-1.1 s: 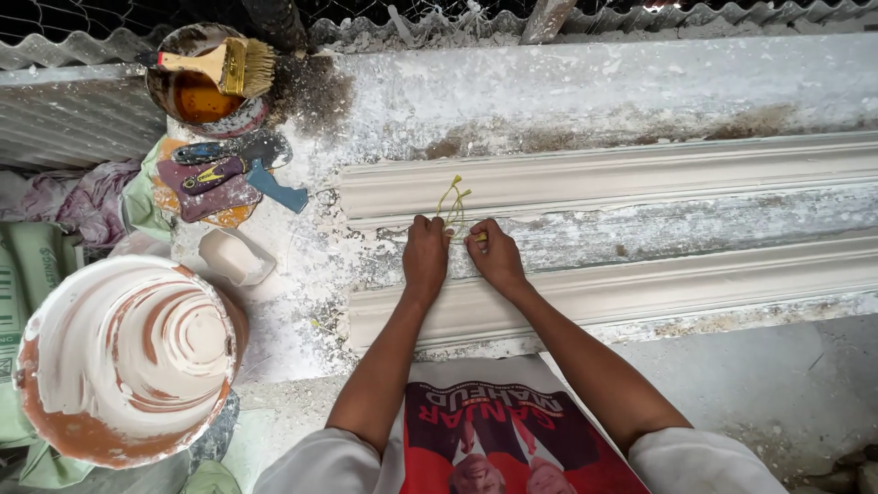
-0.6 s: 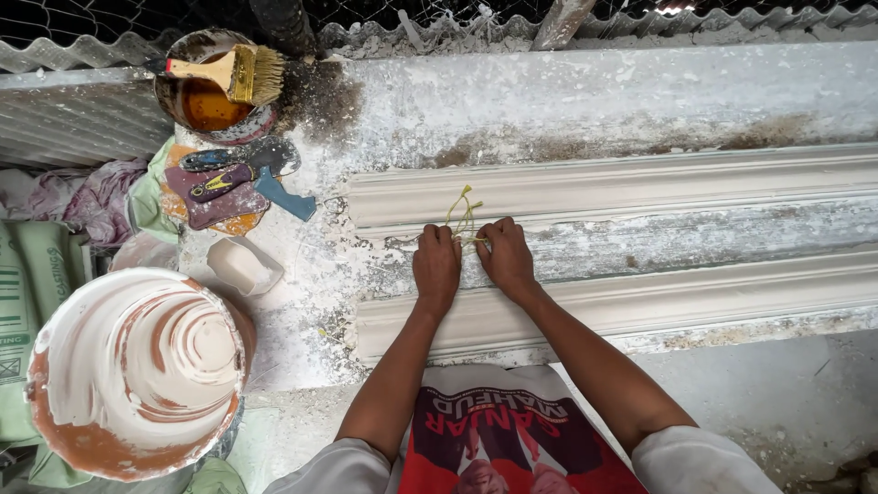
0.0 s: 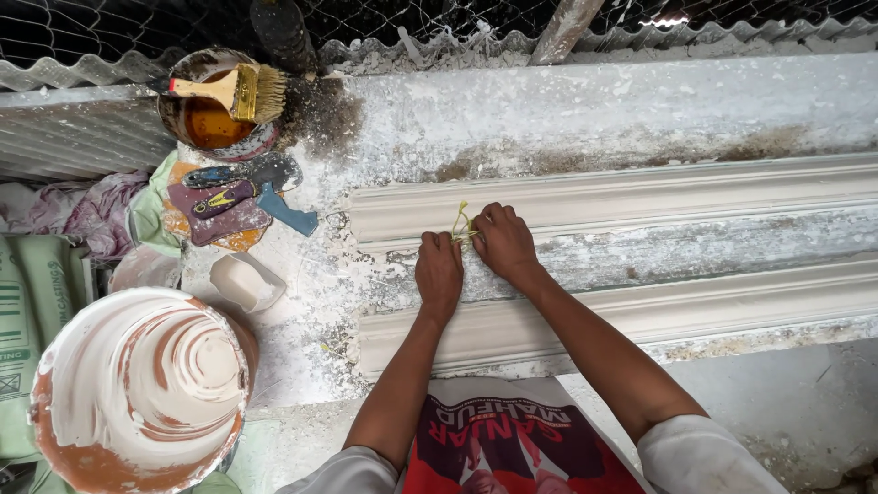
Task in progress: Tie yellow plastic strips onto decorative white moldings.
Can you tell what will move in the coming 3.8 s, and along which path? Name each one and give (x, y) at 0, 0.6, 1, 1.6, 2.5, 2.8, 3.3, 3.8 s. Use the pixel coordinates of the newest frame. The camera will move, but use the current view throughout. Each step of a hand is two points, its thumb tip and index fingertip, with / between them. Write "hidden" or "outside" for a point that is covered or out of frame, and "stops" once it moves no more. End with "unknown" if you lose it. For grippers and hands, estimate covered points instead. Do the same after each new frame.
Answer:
bunch of yellow plastic strips: (464, 229) (480, 246) (545, 263) (859, 355) outside outside outside outside
left hand: (458, 243)/(448, 240) (471, 252)/(474, 238) (555, 274)/(564, 244) outside outside outside outside outside
right hand: (475, 237)/(477, 227) (478, 259)/(475, 231) (541, 280)/(548, 267) (834, 356)/(829, 353) outside outside outside outside

